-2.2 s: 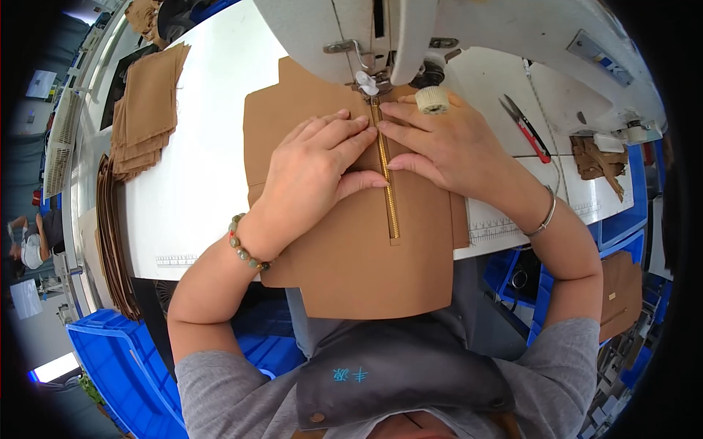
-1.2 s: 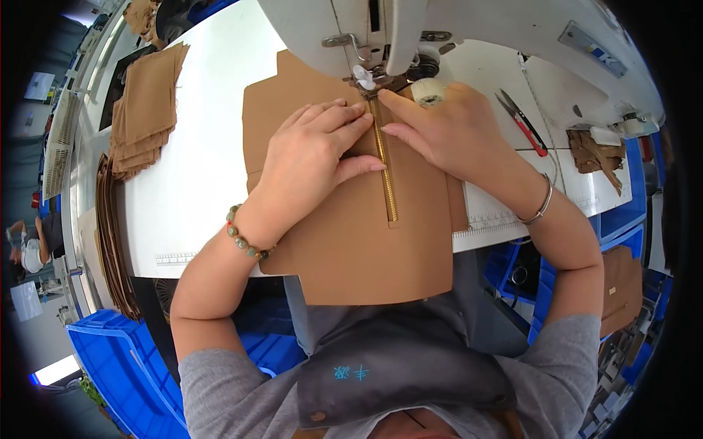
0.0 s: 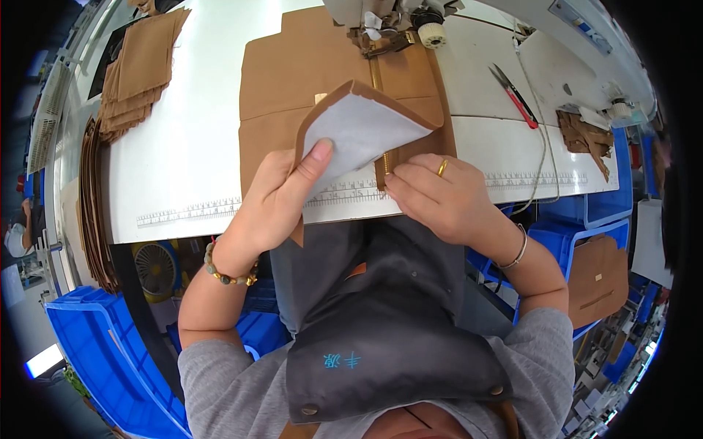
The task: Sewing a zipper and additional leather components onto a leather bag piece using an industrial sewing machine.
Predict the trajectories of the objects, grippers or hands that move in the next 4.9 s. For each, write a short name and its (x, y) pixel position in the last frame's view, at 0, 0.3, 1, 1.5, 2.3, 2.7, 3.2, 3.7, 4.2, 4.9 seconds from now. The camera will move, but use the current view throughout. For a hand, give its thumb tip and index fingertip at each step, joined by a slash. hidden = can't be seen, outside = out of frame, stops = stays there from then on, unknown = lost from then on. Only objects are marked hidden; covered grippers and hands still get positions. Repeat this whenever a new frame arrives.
brown leather bag panel with gold zipper: (349, 108) (351, 112) (351, 116) (352, 114) (349, 117) (348, 116) (349, 117) (348, 116) (346, 102) (347, 87)
left hand: (325, 141)/(336, 160) (363, 218)/(380, 177) (362, 228)/(383, 181) (385, 238)/(378, 184) (372, 194)/(367, 122) (374, 192)/(364, 119) (373, 194)/(369, 119) (376, 191)/(369, 116) (373, 168)/(369, 95) (370, 139)/(363, 75)
right hand: (404, 199)/(396, 182) (402, 225)/(387, 206) (400, 230)/(394, 214) (409, 195)/(408, 176) (388, 165)/(376, 111) (388, 172)/(375, 110) (391, 135)/(393, 114) (389, 138)/(390, 116) (391, 141)/(388, 99) (392, 142)/(386, 104)

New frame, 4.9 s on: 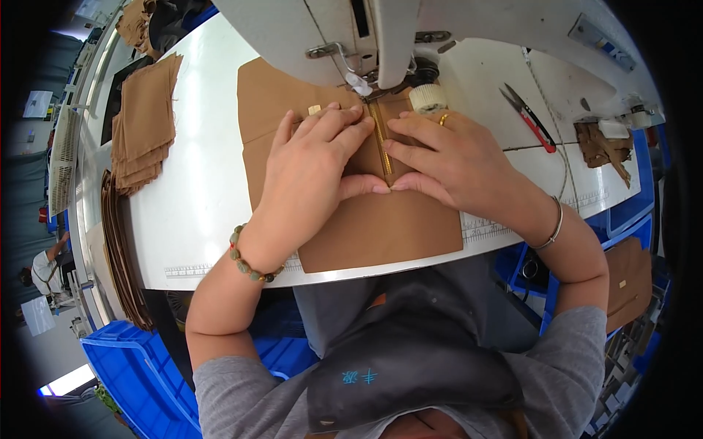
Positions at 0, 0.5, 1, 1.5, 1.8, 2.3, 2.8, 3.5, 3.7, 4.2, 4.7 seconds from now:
brown leather bag panel with gold zipper: (349, 134) (348, 118) (347, 116) (348, 114) (344, 95) (333, 78) (334, 79) (334, 71) stops
red-handled thread snips: (529, 119) (529, 119) (529, 119) (529, 119) (529, 119) (529, 119) (529, 119) (529, 119) (529, 119) (529, 119) (546, 137)
left hand: (379, 187)/(364, 118) (373, 175)/(359, 125) (382, 217)/(373, 163) (384, 215)/(376, 160) (380, 185)/(367, 131) (379, 170)/(364, 119) (380, 174)/(366, 121) (378, 160)/(362, 113) (378, 160)/(362, 113) (377, 157)/(362, 113) (432, 171)/(425, 107)
right hand: (403, 188)/(392, 148) (401, 182)/(393, 147) (402, 185)/(404, 160) (402, 185)/(399, 157) (397, 162)/(394, 130) (396, 149)/(392, 115) (395, 154)/(388, 120) (394, 142)/(383, 108) (394, 142)/(382, 109) (392, 142)/(384, 109) (553, 159)/(544, 140)

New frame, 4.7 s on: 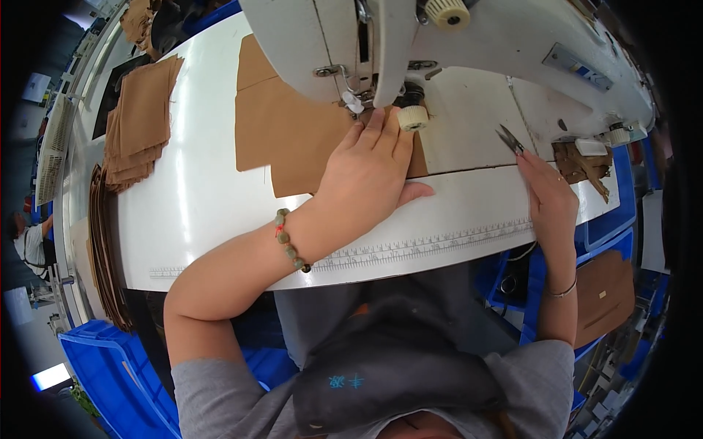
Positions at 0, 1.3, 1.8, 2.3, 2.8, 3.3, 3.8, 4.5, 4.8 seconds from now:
brown leather bag panel with gold zipper: (330, 88) (418, 104) (418, 105) (420, 100) (417, 96) (453, 124) (425, 127) (406, 119) (401, 117)
red-handled thread snips: (523, 156) (557, 183) stops
left hand: (414, 186)/(410, 126) (311, 174)/(330, 160) (315, 174)/(328, 159) (387, 159)/(400, 123) (383, 141)/(394, 118) (410, 164)/(423, 130) (358, 179)/(377, 145) (323, 163)/(365, 136) (327, 163)/(337, 136)

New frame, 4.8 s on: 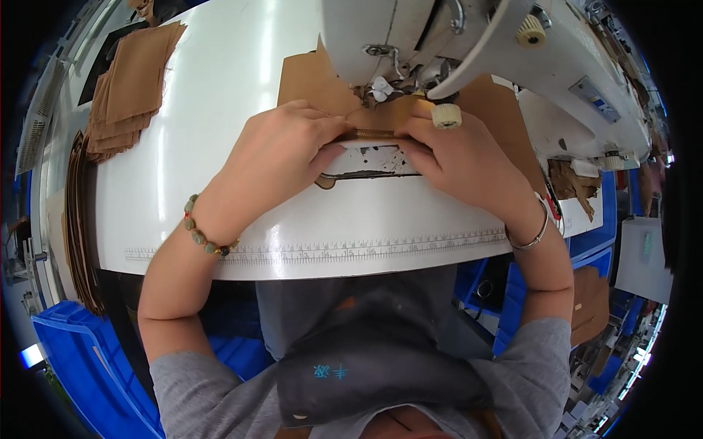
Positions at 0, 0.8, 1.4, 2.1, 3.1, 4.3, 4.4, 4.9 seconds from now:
left hand: (330, 150)/(343, 123) (328, 139)/(342, 124) (323, 140)/(342, 123) (325, 146)/(348, 124) (346, 175)/(352, 133) (372, 157)/(367, 116) stops
right hand: (409, 149)/(409, 140) (408, 141)/(416, 133) (394, 166)/(390, 146) (366, 179)/(357, 146) (391, 174)/(377, 136) unknown

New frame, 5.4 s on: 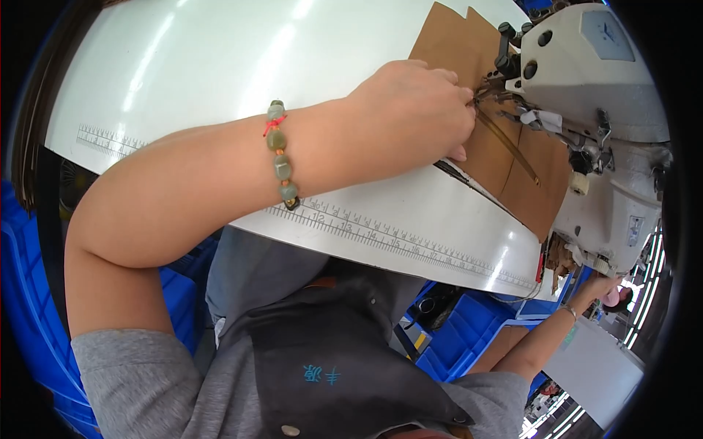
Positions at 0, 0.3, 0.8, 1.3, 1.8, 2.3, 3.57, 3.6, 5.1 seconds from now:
brown leather bag panel with gold zipper: (501, 126) (498, 126) (503, 130) (506, 140) (506, 139) (508, 137) (447, 200) (448, 202) (458, 200)
left hand: (452, 154)/(461, 113) (448, 154)/(460, 113) (440, 151)/(461, 112) (435, 150)/(448, 111) (435, 145)/(449, 108) (439, 139)/(451, 106) (419, 158)/(444, 112) (418, 162)/(443, 114) (423, 171)/(458, 116)
right hand: (620, 272)/(621, 266) (631, 261)/(627, 258) (617, 278)/(620, 273) (455, 148)/(465, 112) (455, 141)/(471, 129) (456, 139)/(469, 130) (436, 180)/(468, 139) (433, 180)/(472, 138) (432, 195)/(473, 131)

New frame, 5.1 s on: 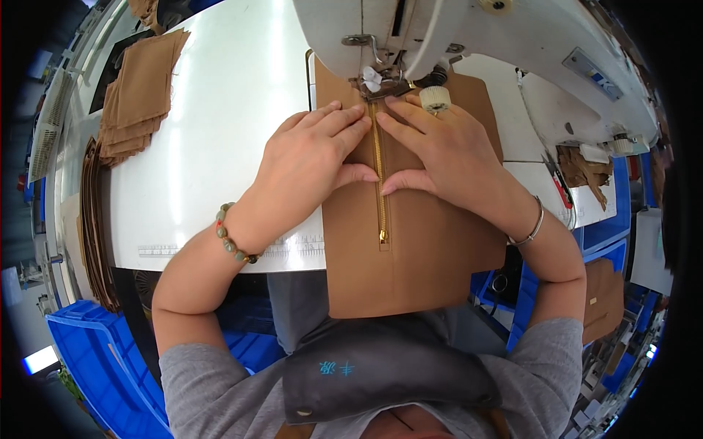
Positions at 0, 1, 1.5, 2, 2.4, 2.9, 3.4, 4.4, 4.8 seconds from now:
brown leather bag panel with gold zipper: (411, 181) (408, 178) (408, 176) (420, 172) (436, 159) (433, 162) (438, 155) (415, 169) (409, 171)
left hand: (367, 176)/(366, 117) (365, 255)/(371, 237) (368, 252)/(375, 239) (385, 259)/(384, 235) (383, 256)/(380, 246) (384, 260)/(379, 255) (385, 261)/(378, 254) (372, 288)/(382, 258) (343, 284)/(352, 261)
right hand: (387, 190)/(388, 118) (428, 280)/(400, 246) (438, 276)/(406, 242) (506, 213)/(489, 175) (513, 205)/(505, 209) (481, 203)/(474, 200) (492, 124)/(483, 119) (483, 176)/(478, 161) (383, 289)/(376, 242)

